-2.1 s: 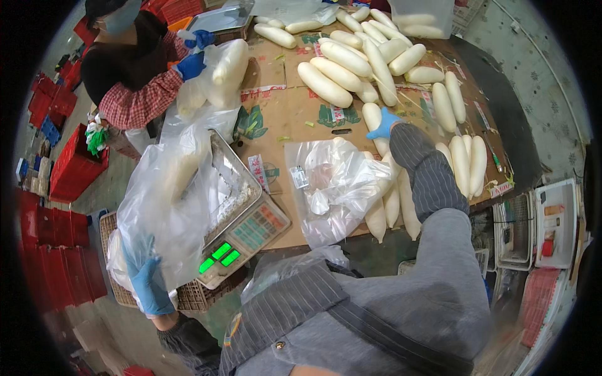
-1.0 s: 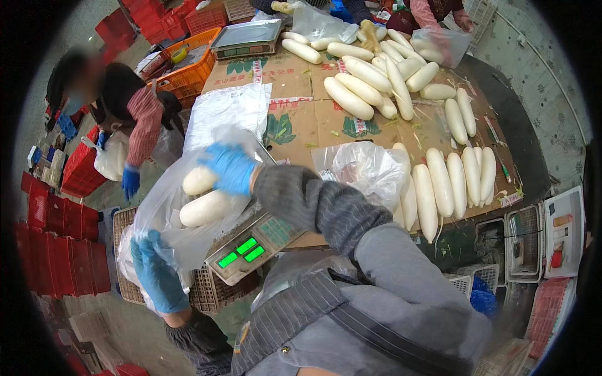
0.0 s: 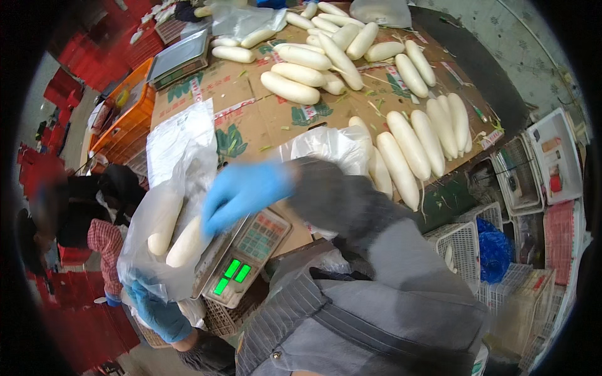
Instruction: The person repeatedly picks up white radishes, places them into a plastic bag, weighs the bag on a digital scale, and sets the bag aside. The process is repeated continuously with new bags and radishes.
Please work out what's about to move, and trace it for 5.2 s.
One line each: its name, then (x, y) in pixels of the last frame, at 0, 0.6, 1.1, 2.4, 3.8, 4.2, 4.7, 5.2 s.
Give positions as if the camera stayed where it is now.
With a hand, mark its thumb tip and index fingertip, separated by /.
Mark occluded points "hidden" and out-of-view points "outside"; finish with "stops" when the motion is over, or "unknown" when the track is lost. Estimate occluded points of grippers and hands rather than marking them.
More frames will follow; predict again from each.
clear plastic bag: (171, 226) (180, 219) (176, 221) (164, 254) (208, 216) (196, 220) (196, 231) (206, 216)
white radish: (165, 219) (175, 212) (172, 213) (144, 245) hidden hidden hidden hidden
white radish: (189, 242) (194, 228) (193, 229) (173, 253) (222, 234) (200, 235) (206, 238) (220, 226)
white radish: (369, 195) (369, 195) (369, 195) (167, 229) hidden hidden hidden hidden
clear plastic bag: (329, 150) (329, 150) (291, 173) (292, 160) stops
left hand: (148, 280)/(131, 266) (143, 271)/(129, 249) (139, 267)/(128, 248) (150, 300)/(126, 284) (180, 217)/(167, 192) (148, 203)/(136, 184) (159, 205)/(168, 199) (186, 189)/(175, 173)
right hand: (220, 203)/(206, 199) (355, 121)/(369, 108) (282, 206)/(279, 192) (198, 193)/(181, 177) (204, 222)/(194, 221) (234, 220)/(242, 212) (251, 167)/(228, 161) (243, 190)/(243, 189)

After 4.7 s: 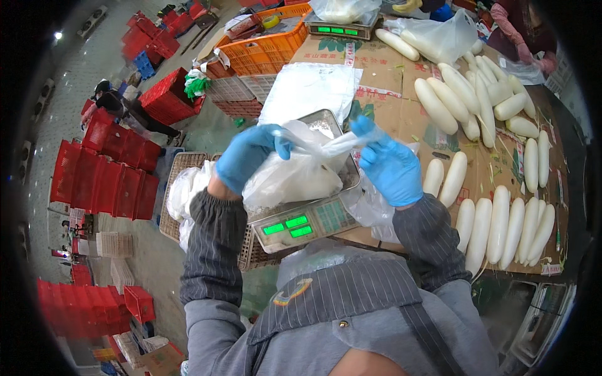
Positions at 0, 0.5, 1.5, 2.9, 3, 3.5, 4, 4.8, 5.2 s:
clear plastic bag: (293, 174) (305, 166) (201, 186) hidden hidden hidden hidden hidden hidden
white radish: (299, 185) (312, 182) hidden hidden hidden hidden hidden hidden hidden
clear plastic bag: (374, 209) (374, 209) (381, 190) (463, 221) (444, 227) (423, 232) (401, 208) (432, 221) (454, 241)
small crumpled white wad: hidden hidden hidden (446, 238) (426, 253) (428, 273) (428, 292) hidden hidden
left hand: (271, 132)/(282, 132) (299, 133)/(298, 113) (180, 187)/(177, 177) (419, 239)/(427, 235) (402, 232)/(413, 230) (385, 221)/(389, 216) (368, 181)/(370, 173) (404, 247)/(404, 234) (410, 241)/(437, 169)
right hand: (378, 150)/(361, 133) (357, 165)/(355, 164) (377, 218)/(408, 184) (434, 235)/(434, 227) (438, 254)/(436, 248) (429, 283)/(425, 283) (416, 283)/(419, 272) (420, 247)/(423, 234) (461, 259)/(462, 256)

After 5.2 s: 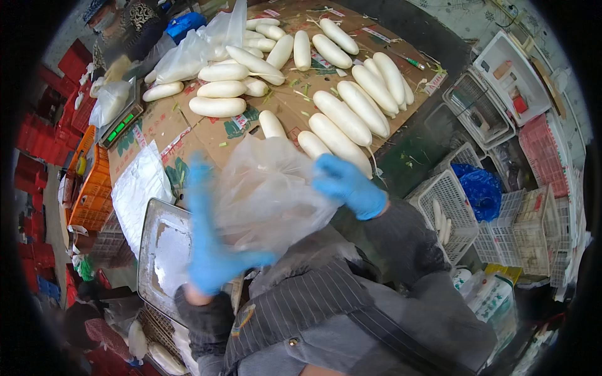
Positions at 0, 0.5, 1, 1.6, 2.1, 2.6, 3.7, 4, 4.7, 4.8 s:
clear plastic bag: (268, 196) (256, 209) (248, 193) (240, 204) (217, 211) (257, 218) (240, 211) (235, 209) (101, 263) (110, 280)
white radish: (342, 118) (336, 112) (295, 165) (255, 195) (232, 207) (249, 190) (236, 199) (205, 214) (147, 244) (137, 275)
white radish: (340, 144) (340, 144) (340, 144) (328, 147) (360, 158) (272, 227) (255, 222) hidden hidden hidden
white radish: (273, 126) (273, 126) (273, 126) (273, 126) (273, 126) (273, 126) (274, 131) (272, 211) (126, 233) (119, 263)
left hand: (255, 228)/(210, 167) (212, 224)/(210, 220) (205, 193)/(216, 179) (178, 247)/(156, 195) (184, 235)/(155, 189) (205, 282)/(190, 218) (202, 254)/(176, 189) (194, 233)/(182, 161) unknown
right hand: (322, 184)/(322, 180) (346, 138)/(356, 114) (272, 197)/(254, 174) (344, 170)/(348, 147) (313, 191)/(285, 154) (310, 204)/(298, 191) (270, 135)/(276, 116) (290, 211)/(260, 182) (200, 180)/(145, 145) (174, 210)/(120, 174)

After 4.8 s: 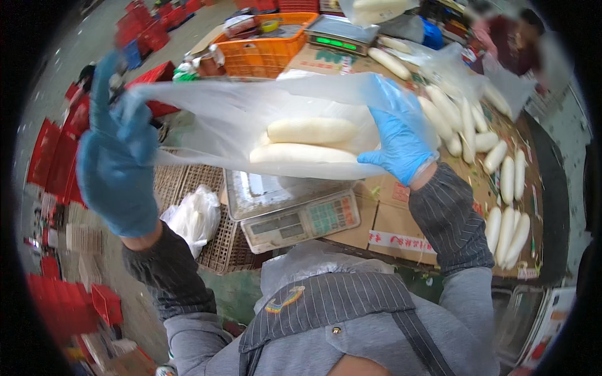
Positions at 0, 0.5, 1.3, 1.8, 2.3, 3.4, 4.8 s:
clear plastic bag: (282, 127) (230, 183) (228, 185) (246, 159) (267, 162) (194, 181) (186, 205)
white radish: (306, 155) (249, 191) (253, 185) (250, 187) hidden hidden hidden
white radish: (311, 131) (248, 165) (257, 158) (243, 165) hidden hidden hidden
stack of flat plastic bags: (293, 95) (293, 95) (293, 95) (293, 95) (293, 95) hidden (327, 104)
left hand: (108, 127)/(116, 71) (189, 200)/(153, 164) (227, 135)/(241, 116) (203, 149)/(213, 130) (245, 189)/(243, 161) (255, 138)/(251, 126) (170, 235)/(169, 225)
right hand: (362, 153)/(368, 85) (327, 150)/(321, 103) (271, 102)/(255, 94) (270, 107)/(260, 90) (261, 174)/(244, 159) (243, 125)/(236, 123) (359, 102)/(362, 98)

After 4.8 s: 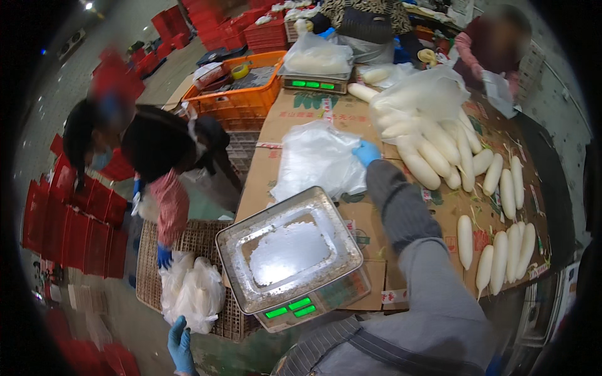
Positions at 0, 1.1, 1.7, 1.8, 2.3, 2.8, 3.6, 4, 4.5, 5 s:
stack of flat plastic bags: (318, 158) (450, 265) (380, 301) stops
clear plastic bag: hidden (383, 265) (405, 252) (402, 251) (420, 278) (423, 254) (455, 286) (461, 291) (469, 286) (472, 282)
white radish: (499, 262) (499, 262) (499, 262) (499, 262) (499, 262) (502, 256) (443, 286) (454, 297) (467, 288) (479, 278)
white radish: (526, 249) (526, 249) (526, 249) (526, 249) (526, 249) (526, 249) (526, 249) (523, 243) (476, 327) (475, 294)
left hand: (185, 326)/(181, 315) (362, 232)/(368, 213) (397, 265)/(402, 251) (394, 266)/(399, 250) (355, 240)/(351, 234) (392, 238)/(396, 220) (421, 273)/(437, 246) (440, 288)/(427, 231) (461, 287)/(456, 234) (442, 308)/(429, 244)
right hand: (351, 151)/(353, 146) (419, 265)/(415, 259) (435, 283)/(424, 277) (416, 280)/(402, 276) (473, 290)/(469, 294) (496, 262)/(508, 256) (472, 284)/(464, 276) (514, 248)/(523, 251) (490, 279)/(488, 256) (492, 270)/(501, 262)

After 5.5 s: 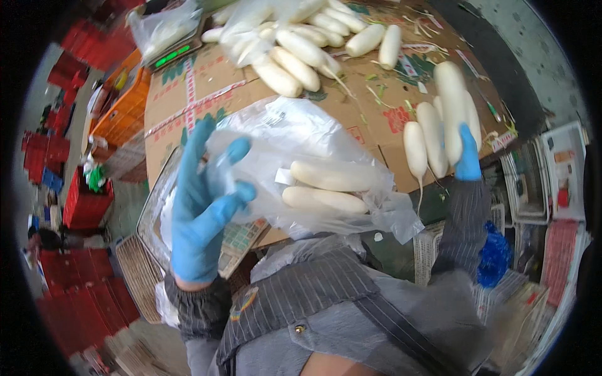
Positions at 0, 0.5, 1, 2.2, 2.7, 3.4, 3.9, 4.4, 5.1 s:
clear plastic bag: (306, 188) (254, 169) (124, 243) (146, 261) (154, 241) (166, 240) (167, 235) (99, 246) (157, 293)
white radish: (336, 175) (285, 196) (135, 222) hidden hidden hidden hidden hidden hidden
white radish: (325, 201) (283, 228) hidden hidden hidden hidden hidden hidden hidden
white radish: (452, 108) (273, 220) (116, 280) hidden hidden hidden hidden hidden hidden
tied plastic bag of radishes: hidden hidden (159, 38) (159, 38) (159, 38) (159, 38) (159, 38) (223, 99) (133, 229)
left hand: (239, 201)/(208, 128) (69, 196)/(89, 61) unknown
right hand: (459, 129)/(445, 119) (335, 197)/(335, 142) (199, 209)/(169, 175) (134, 181)/(118, 184) (165, 177)/(145, 167) (166, 181)/(142, 153) (171, 199)/(177, 197) (224, 81)/(224, 78) (110, 221)/(113, 219)

